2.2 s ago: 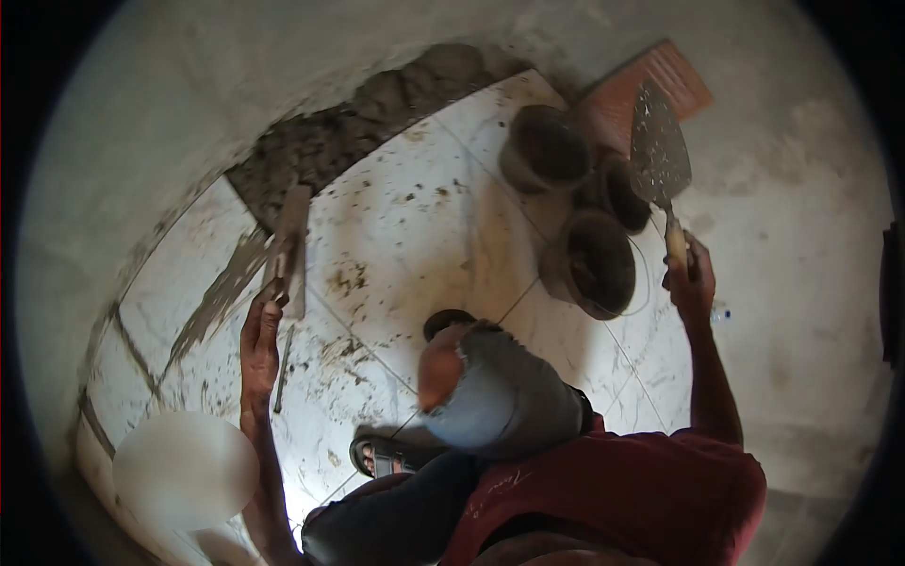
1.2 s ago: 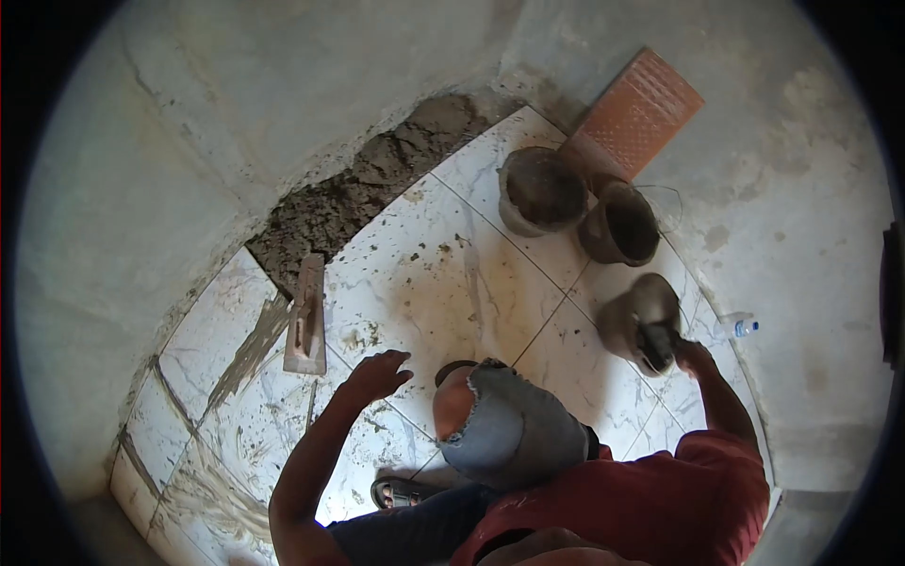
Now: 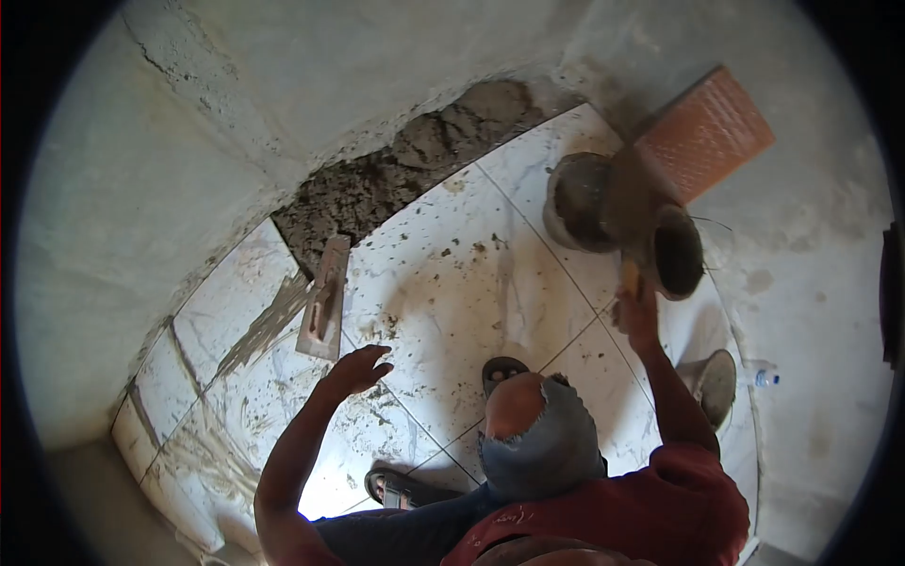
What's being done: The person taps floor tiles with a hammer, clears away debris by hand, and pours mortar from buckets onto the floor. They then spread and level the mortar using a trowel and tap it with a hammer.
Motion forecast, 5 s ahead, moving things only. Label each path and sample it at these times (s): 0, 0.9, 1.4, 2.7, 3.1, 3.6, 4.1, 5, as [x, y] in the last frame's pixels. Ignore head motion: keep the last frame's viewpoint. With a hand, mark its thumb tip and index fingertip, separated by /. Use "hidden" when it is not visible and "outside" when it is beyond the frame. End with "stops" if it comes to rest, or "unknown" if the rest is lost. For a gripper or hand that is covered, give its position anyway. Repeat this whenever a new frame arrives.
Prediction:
pointed trowel with wooden handle: [631, 219] [459, 228] [504, 253] [398, 164] [450, 141] [455, 132] [498, 104] [484, 100]
rectangular plastering float: [325, 299] [330, 299] [350, 303] [323, 350] stops
left hand: [390, 364]/[387, 345] [322, 325]/[304, 314] [336, 312]/[327, 305] [237, 335]/[216, 280] [311, 338]/[302, 282] [312, 340]/[311, 283] [331, 298]/[337, 249] [339, 286]/[339, 242]
right hand: [622, 283]/[627, 274] [488, 287]/[488, 274] [521, 315]/[529, 301] [432, 181]/[429, 165] [455, 174]/[457, 158] [467, 167]/[474, 147] [537, 122]/[534, 111] [518, 118]/[517, 112]

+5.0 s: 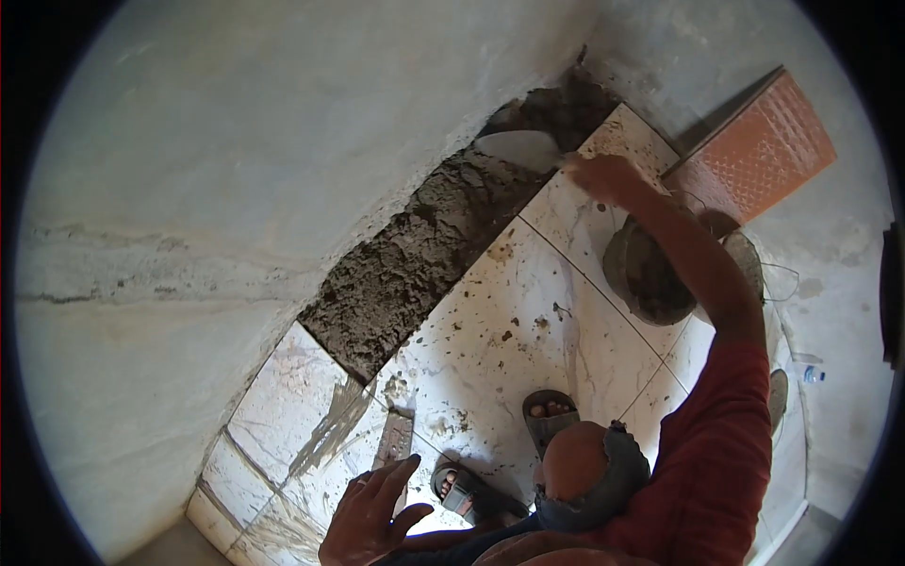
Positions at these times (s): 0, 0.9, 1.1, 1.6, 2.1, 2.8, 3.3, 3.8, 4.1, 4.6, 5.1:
pointed trowel with wooden handle: [523, 149] [577, 152] [608, 108] [578, 128] [493, 170] [493, 174] [493, 174] [492, 173] [495, 183] [493, 214] [494, 185]
small dark piece of debris: hidden hidden hidden hidden hidden [563, 122] [588, 129] [628, 195] stops
left hand: [436, 509]/[417, 457] [444, 470]/[423, 420] [442, 462]/[421, 419] [441, 453]/[423, 411] [441, 463]/[425, 415] [421, 470]/[403, 423] [434, 480]/[420, 429] [445, 500]/[428, 445] [426, 514]/[410, 462] [425, 549]/[409, 500] [429, 559]/[415, 512]
right hand: [574, 175]/[568, 161] [629, 164]/[621, 149] [642, 132]/[643, 122] [627, 153]/[620, 135] [510, 204]/[513, 203] [569, 112]/[572, 115] [604, 128]/[608, 129] [482, 233]/[503, 213] [510, 221]/[517, 219] [530, 242]/[535, 234] [544, 189]/[539, 180]

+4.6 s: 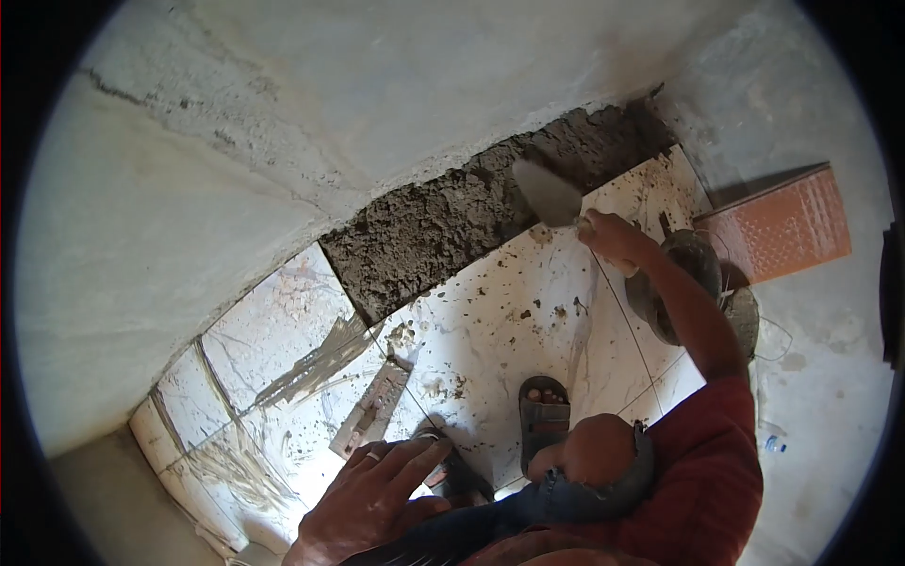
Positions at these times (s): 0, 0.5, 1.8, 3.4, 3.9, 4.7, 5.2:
pointed trowel with wooden handle: [552, 197] [555, 173] [504, 206] [586, 209] [485, 256] [485, 237] [398, 314]
left hand: [444, 503]/[442, 442] [445, 516]/[444, 457] [467, 512]/[474, 455] [461, 525]/[466, 467] [457, 532]/[462, 478] [439, 548]/[436, 496] [443, 548]/[444, 495]
right hand: [585, 229]/[589, 225] [605, 190]/[602, 181] [538, 246]/[537, 228] [588, 247]/[587, 246] [506, 280]/[494, 294] [488, 276]/[479, 289] [424, 336]/[429, 350]

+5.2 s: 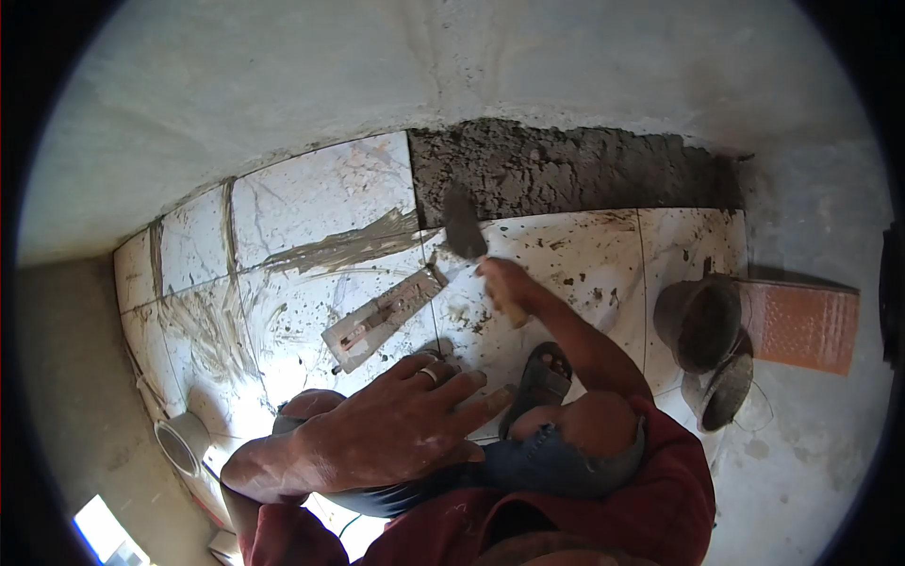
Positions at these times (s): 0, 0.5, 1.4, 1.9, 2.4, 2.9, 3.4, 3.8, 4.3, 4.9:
pointed trowel with wooden handle: [462, 226] [476, 227] [468, 228] [442, 202] [439, 191] [432, 183] [440, 220] [443, 235] [441, 217] [448, 176]
left hand: [475, 458]/[506, 393] [477, 460]/[506, 398] [481, 462]/[507, 405] [476, 468]/[500, 407] [492, 477]/[521, 421] [516, 485]/[545, 425] [513, 477]/[531, 428] [504, 484]/[522, 437] [508, 493]/[528, 449] [510, 476]/[530, 428]
right hand: [486, 254]/[481, 271] [500, 241]/[504, 260] [512, 247]/[519, 236] [466, 214]/[479, 225] [464, 196]/[480, 208] [453, 192]/[469, 205] [461, 220]/[482, 230] [464, 231]/[486, 234] [472, 218]/[484, 240] [490, 198]/[495, 183]

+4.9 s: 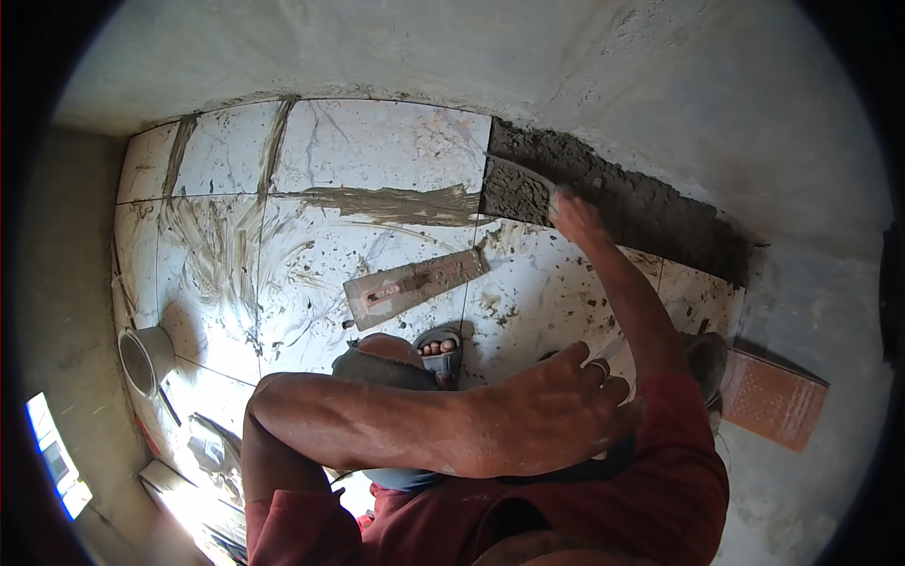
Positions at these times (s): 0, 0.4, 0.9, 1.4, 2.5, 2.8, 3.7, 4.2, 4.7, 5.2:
pointed trowel with wooden handle: [526, 174] [535, 189] [524, 207] [506, 224] [516, 229] [541, 207] [491, 236] [517, 231] [489, 216] [576, 218]
left hand: [598, 444]/[626, 403] [595, 442]/[626, 395] [598, 448]/[631, 404] [604, 453]/[641, 411] [609, 464]/[645, 425] [596, 467]/[644, 424] [590, 451]/[630, 408] [588, 451]/[627, 411] [601, 451]/[634, 415] [586, 451]/[621, 423]
right hand: [558, 207]/[564, 196] [561, 225]/[569, 213] [560, 241]/[568, 225] [514, 261]/[524, 264] [535, 249]/[532, 270] [561, 235]/[564, 246] [511, 256]/[506, 276] [532, 261]/[537, 274] [518, 254]/[525, 242] [591, 259]/[596, 254]

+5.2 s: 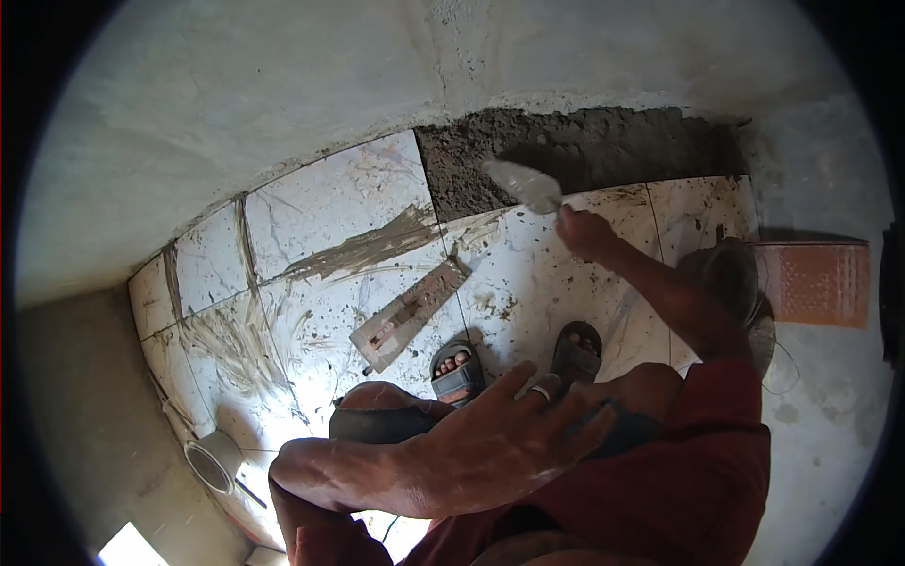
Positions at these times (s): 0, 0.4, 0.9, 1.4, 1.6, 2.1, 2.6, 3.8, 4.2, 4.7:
pointed trowel with wooden handle: [527, 187] [487, 195] [483, 192] [613, 168] [533, 183] [471, 186] [465, 149] [472, 172] [464, 145] [476, 143]
left hand: [560, 446]/[595, 405] [560, 451]/[606, 394] [568, 451]/[606, 386] [554, 438]/[595, 385] [565, 438]/[607, 382] [532, 468]/[542, 410] [506, 454]/[498, 388] [502, 469]/[494, 399] [507, 466]/[502, 396] [506, 463]/[501, 394]
right hand: [559, 220]/[565, 212] [524, 190]/[532, 182] [517, 179]/[515, 168] [647, 159]/[649, 152] [589, 180]/[593, 174] [508, 167]/[514, 161] [495, 132]/[506, 130] [512, 177]/[518, 176] [490, 168]/[496, 171] [497, 155]/[506, 164]

